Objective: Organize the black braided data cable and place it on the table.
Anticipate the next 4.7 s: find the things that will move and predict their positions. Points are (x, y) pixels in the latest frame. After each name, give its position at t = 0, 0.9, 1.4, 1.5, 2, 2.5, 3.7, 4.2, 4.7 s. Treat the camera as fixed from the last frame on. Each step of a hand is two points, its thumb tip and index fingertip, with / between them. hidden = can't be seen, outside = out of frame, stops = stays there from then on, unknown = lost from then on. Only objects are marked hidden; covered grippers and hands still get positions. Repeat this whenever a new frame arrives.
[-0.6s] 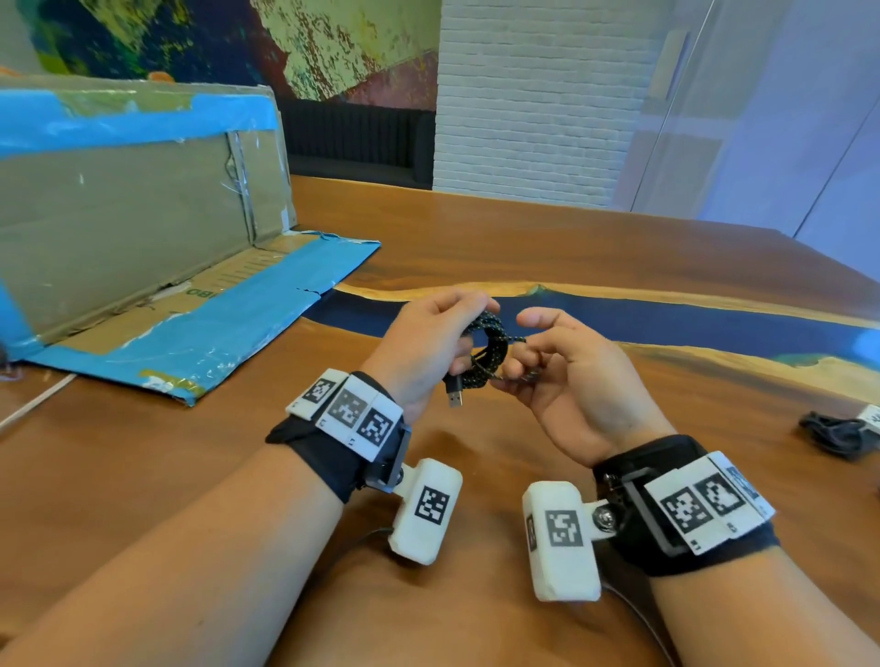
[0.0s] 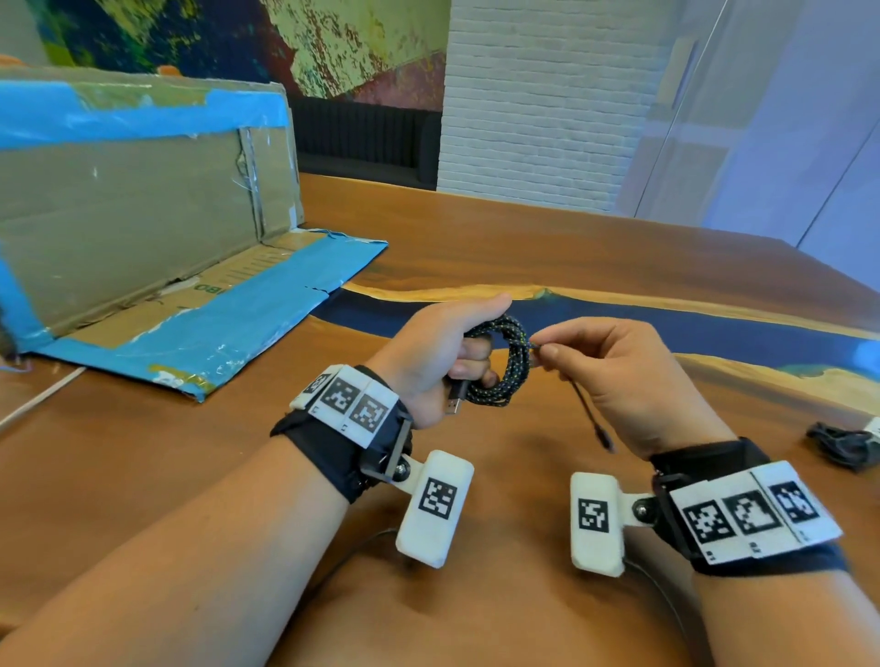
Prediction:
black braided data cable: (498, 362) (513, 344) (513, 343) (517, 347) (514, 342) (513, 336) (496, 308) (483, 296) (503, 298)
left hand: (507, 298)/(486, 325) (516, 326)/(522, 321) (513, 322)/(525, 316) (513, 323)/(526, 317) (509, 319)/(514, 313) (507, 313)/(505, 321) (488, 283)/(500, 278) (466, 272)/(475, 296) (488, 275)/(503, 268)
right hand: (544, 348)/(532, 344) (521, 334)/(528, 321) (518, 355)/(528, 308) (524, 361)/(526, 315) (539, 348)/(541, 319) (540, 342)/(565, 328) (566, 302)/(566, 345) (534, 346)/(525, 351) (544, 327)/(507, 313)

